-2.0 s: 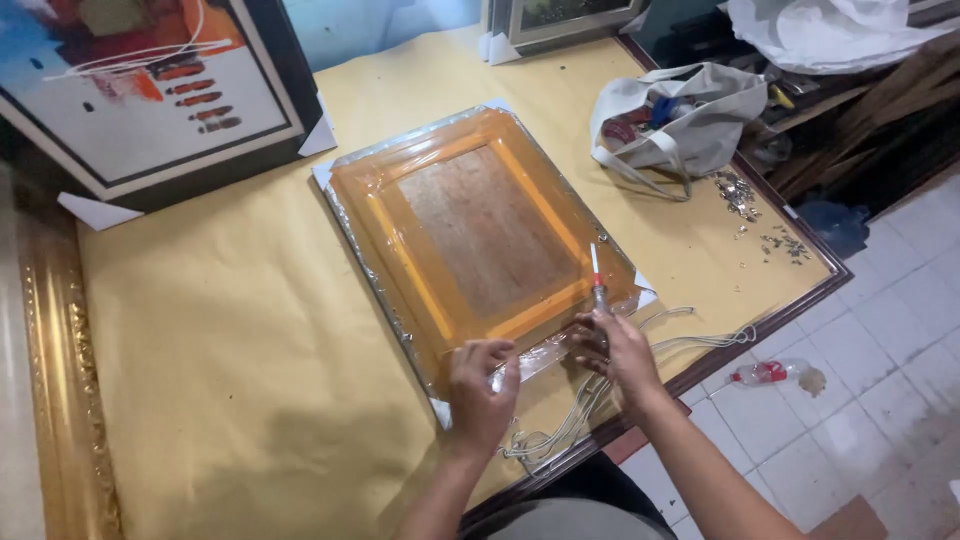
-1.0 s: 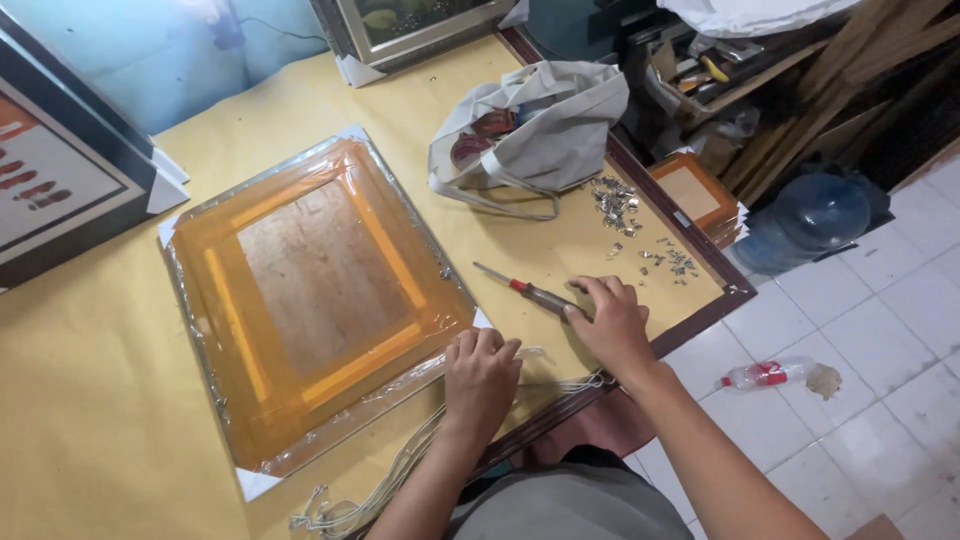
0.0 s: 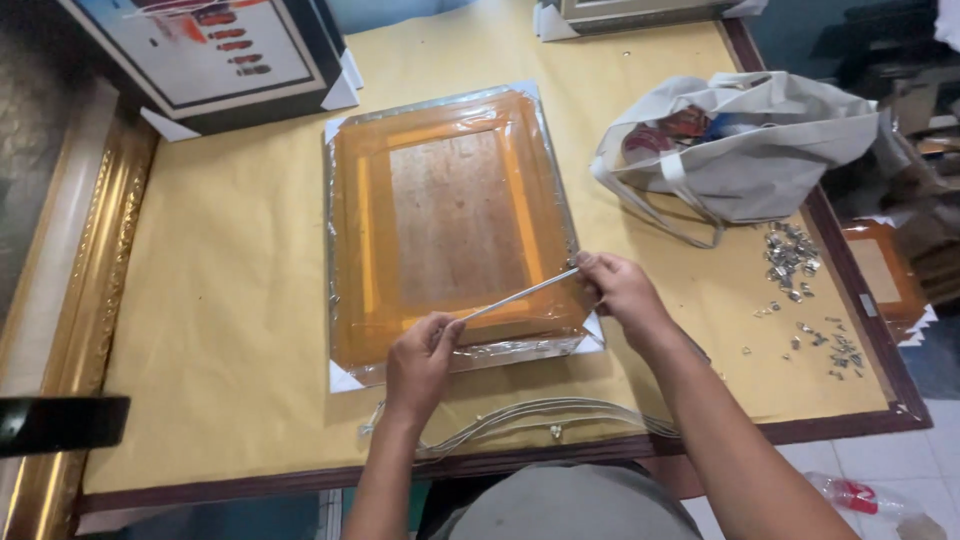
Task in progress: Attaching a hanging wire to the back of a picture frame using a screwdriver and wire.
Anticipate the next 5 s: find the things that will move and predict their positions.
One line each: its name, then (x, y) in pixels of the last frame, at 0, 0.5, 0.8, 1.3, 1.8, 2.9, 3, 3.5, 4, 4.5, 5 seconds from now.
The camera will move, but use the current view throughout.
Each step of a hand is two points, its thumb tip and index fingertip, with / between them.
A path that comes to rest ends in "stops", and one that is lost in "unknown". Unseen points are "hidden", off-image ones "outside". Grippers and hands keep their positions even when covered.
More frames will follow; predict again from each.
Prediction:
white hanging wire: (518, 295) (469, 287) (471, 302) (508, 292) (499, 295) (487, 299) (484, 299) (490, 296) (509, 289) (501, 292) (510, 289)
left hand: (463, 322)/(463, 330) (328, 333)/(335, 333) (326, 352)/(330, 337) (401, 348)/(404, 338) (359, 346)/(356, 334) (343, 343)/(341, 326) (339, 344)/(335, 325) (356, 334)/(362, 323) (380, 311)/(385, 315) (354, 298)/(359, 301) (375, 302)/(374, 292)
right hand: (579, 260)/(575, 276) (612, 249)/(596, 250) (603, 259)/(602, 257) (410, 354)/(413, 337) (418, 340)/(420, 344) (363, 352)/(366, 342) (350, 351)/(354, 341) (368, 341)/(372, 335) (397, 302)/(398, 310) (379, 294)/(375, 298) (387, 298)/(385, 294)

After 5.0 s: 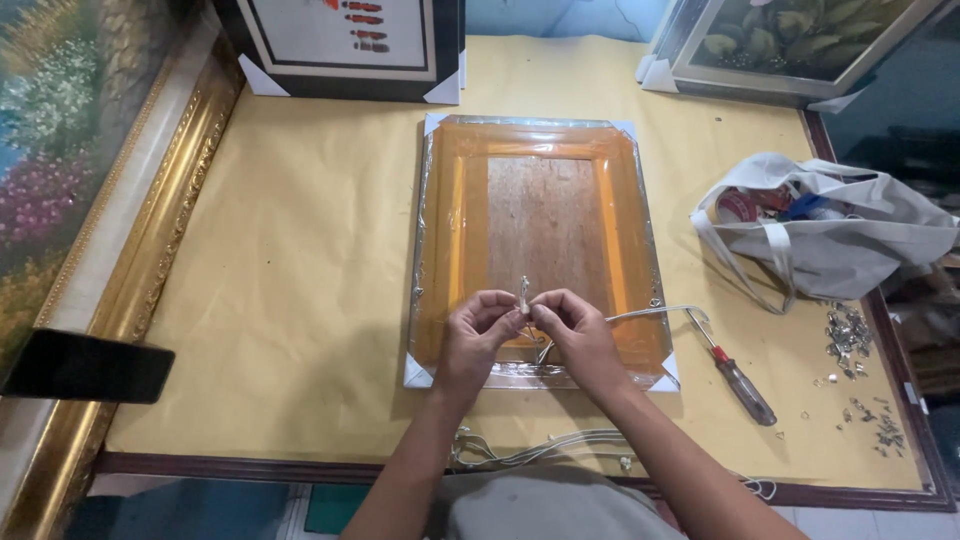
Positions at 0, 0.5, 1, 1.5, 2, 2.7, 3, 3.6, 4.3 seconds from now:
left hand: (524, 311)/(518, 300) (522, 313)/(521, 299) (525, 307)/(530, 306) (523, 317)/(523, 314) (514, 302)/(517, 309) (510, 290)/(511, 290) (516, 291)/(516, 288) (520, 303)/(523, 301) (516, 319)/(515, 324)
right hand: (533, 309)/(527, 305) (530, 316)/(531, 308) (532, 306)/(530, 306) (530, 307)/(526, 310) (521, 316)/(530, 320) (524, 309)/(526, 304) (521, 309)/(518, 302) (520, 325)/(522, 303) (521, 319)/(524, 327)

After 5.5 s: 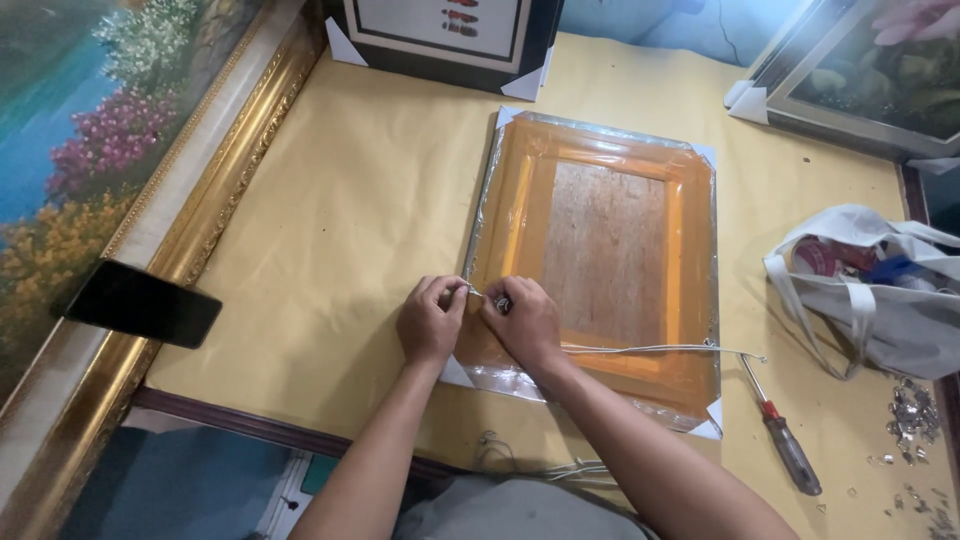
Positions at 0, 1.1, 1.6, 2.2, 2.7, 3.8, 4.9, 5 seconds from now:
white hanging wire: (600, 349) (594, 350) (596, 350) (596, 351) (589, 351) (604, 354) (532, 315) (532, 318)
left hand: (463, 291)/(463, 287) (464, 295)/(461, 291) (465, 296)/(464, 291) (463, 294)/(460, 292) (462, 295)/(459, 292) (461, 291)/(457, 297) (483, 229)/(469, 227) (524, 252)/(503, 246)
right hand: (483, 302)/(493, 298) (474, 300)/(481, 294) (474, 298)/(479, 292) (479, 290)/(484, 285) (471, 291)/(477, 287) (519, 309)/(521, 265) (532, 315)/(541, 318) (544, 311)/(554, 309)

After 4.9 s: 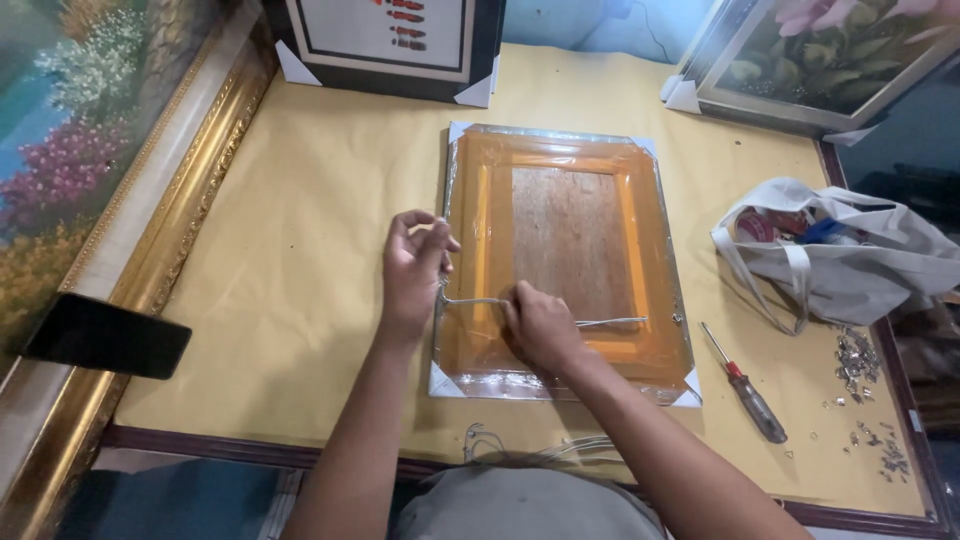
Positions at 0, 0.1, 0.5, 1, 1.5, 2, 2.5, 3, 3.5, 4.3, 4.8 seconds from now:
white hanging wire: (502, 303) (501, 305) (567, 293) (573, 300) (576, 290) (578, 294) (567, 290) (560, 295) (548, 287) (631, 225) (625, 275)
left hand: (447, 223)/(433, 223) (487, 241)/(468, 238) (542, 305)/(548, 284) (574, 306)/(580, 295) (576, 297)/(584, 285) (583, 297)/(588, 289) (555, 284)/(559, 286) (556, 287)/(560, 267) (551, 297)/(542, 270) (454, 288)/(452, 273) (450, 286)/(449, 273)
right hand: (502, 306)/(512, 308) (514, 300)/(523, 297) (635, 284)/(634, 278) (603, 317)/(598, 280) (622, 287)/(627, 265) (594, 294)/(607, 259) (627, 293)/(636, 272) (585, 292)/(574, 298) (572, 284)/(570, 268) (837, 176)/(855, 172) (859, 242)/(849, 240)

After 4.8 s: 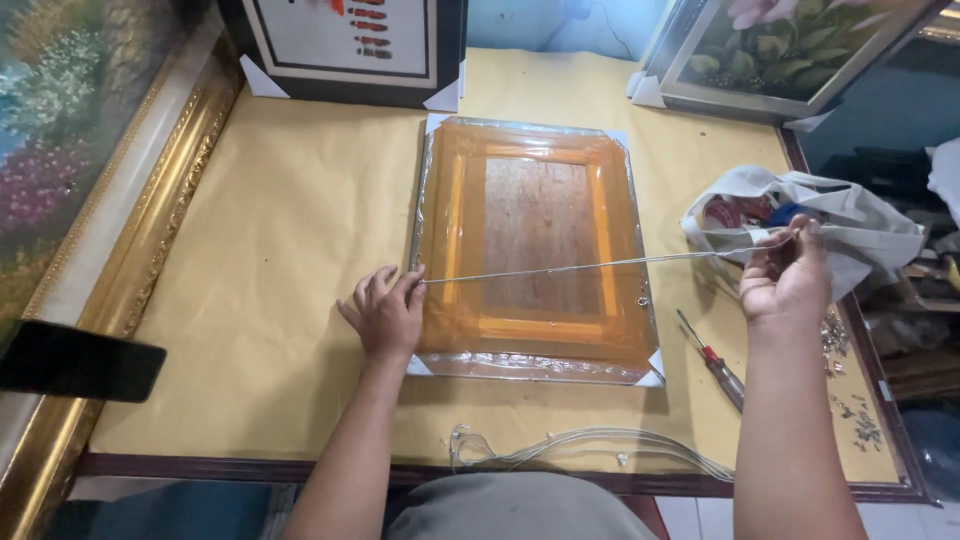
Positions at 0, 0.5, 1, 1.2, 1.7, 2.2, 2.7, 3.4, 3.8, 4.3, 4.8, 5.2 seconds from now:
screwdriver with dark handle and red collar: (720, 372) (720, 372) (720, 372) (720, 372) (720, 372) (719, 361) (686, 294) (665, 285) (623, 265) (627, 301) stops
metal screwdriver shaft with red collar: hidden hidden hidden hidden hidden hidden hidden hidden (788, 279) (707, 309) (667, 320) (663, 317)
white hanging wire: (593, 266) (611, 289) (583, 286) (604, 277) (632, 260) (612, 267) stops
left hand: (422, 288)/(421, 275) (423, 284)/(423, 284) (632, 298)/(649, 279) (652, 298)/(658, 293) (649, 300)/(652, 287) (643, 303)/(649, 290) (661, 327)/(660, 283) (649, 297)/(656, 274) (642, 274)/(617, 272) (629, 306)/(643, 289) stops
right hand: (808, 217)/(799, 217) (802, 271)/(816, 276) (666, 290)/(684, 281) (679, 299)/(683, 298) (690, 300)/(691, 294) (706, 353)/(719, 349) (715, 279)/(710, 284) (680, 263)/(678, 289) (790, 263)/(780, 264) (695, 314)/(702, 325) (674, 339)/(679, 339) (665, 336)/(666, 339)

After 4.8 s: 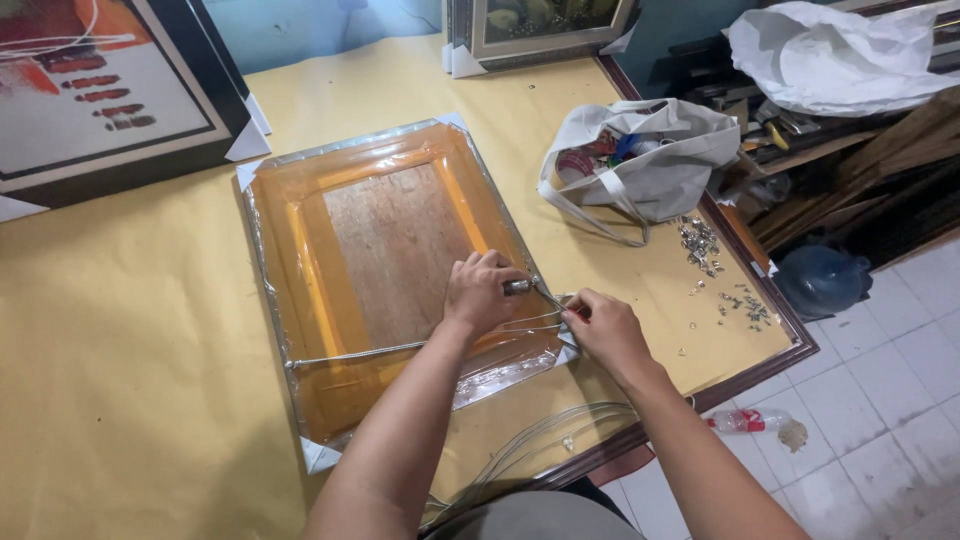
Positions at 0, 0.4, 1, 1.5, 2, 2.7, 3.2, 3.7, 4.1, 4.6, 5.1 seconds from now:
screwdriver with dark handle and red collar: (516, 287) (516, 284) (523, 281) (519, 279) (520, 280) (538, 285) (535, 282) (533, 280) (530, 277) (525, 274) (519, 270)
metal screwdriver shaft with red collar: (552, 300) (547, 299) (550, 300) (551, 300) (547, 298) (552, 304) (562, 264) stops
left hand: (515, 295)/(523, 283) (516, 292)/(522, 283) (525, 286)/(527, 276) (520, 285)/(524, 281) (523, 290)/(525, 279) (530, 296)/(526, 285) (540, 300)/(530, 285) (529, 294)/(526, 285) (528, 294)/(522, 283) (519, 292)/(526, 282) (525, 281)/(526, 270)
right hand: (564, 317)/(569, 314) (555, 318)/(558, 319) (561, 313)/(558, 307) (565, 320)/(566, 314) (562, 314)/(564, 309) (559, 307)/(555, 306) (543, 276)/(542, 278) stops

